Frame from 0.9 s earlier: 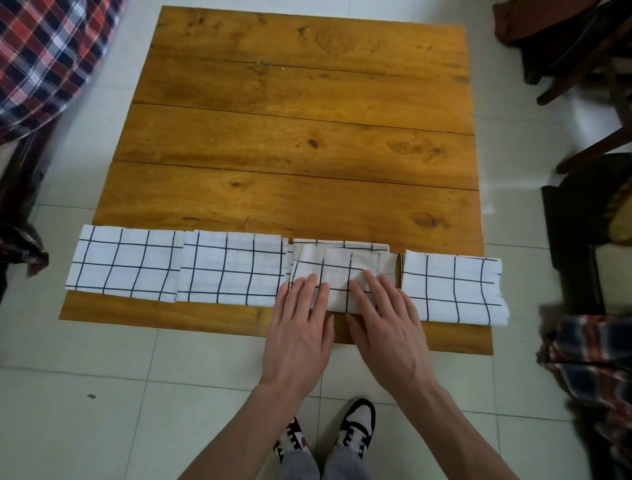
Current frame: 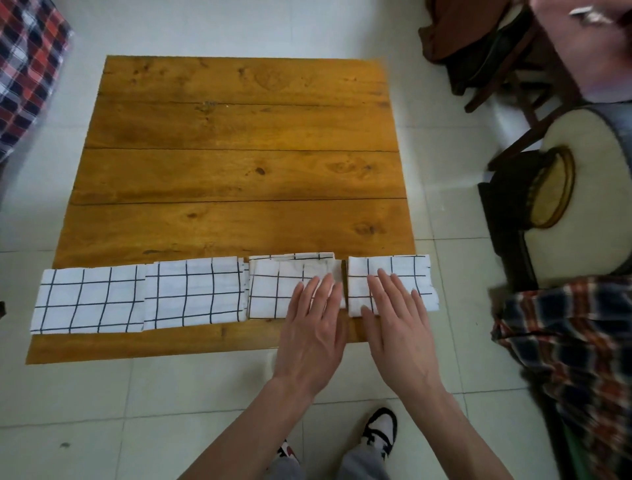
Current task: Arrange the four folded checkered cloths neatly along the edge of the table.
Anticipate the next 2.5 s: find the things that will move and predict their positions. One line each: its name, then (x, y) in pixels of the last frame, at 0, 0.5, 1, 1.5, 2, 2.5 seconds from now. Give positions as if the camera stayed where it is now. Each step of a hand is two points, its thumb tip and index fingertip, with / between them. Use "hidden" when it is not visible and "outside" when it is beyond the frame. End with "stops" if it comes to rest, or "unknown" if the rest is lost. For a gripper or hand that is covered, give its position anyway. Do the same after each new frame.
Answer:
left hand: (341, 312)/(334, 284) (382, 301)/(362, 280) (382, 307)/(363, 287) (375, 303)/(358, 280) stops
right hand: (368, 306)/(373, 277) (408, 300)/(406, 269) (401, 303)/(396, 278) (393, 300)/(388, 276) (400, 298)/(403, 272) (397, 296)/(405, 268)

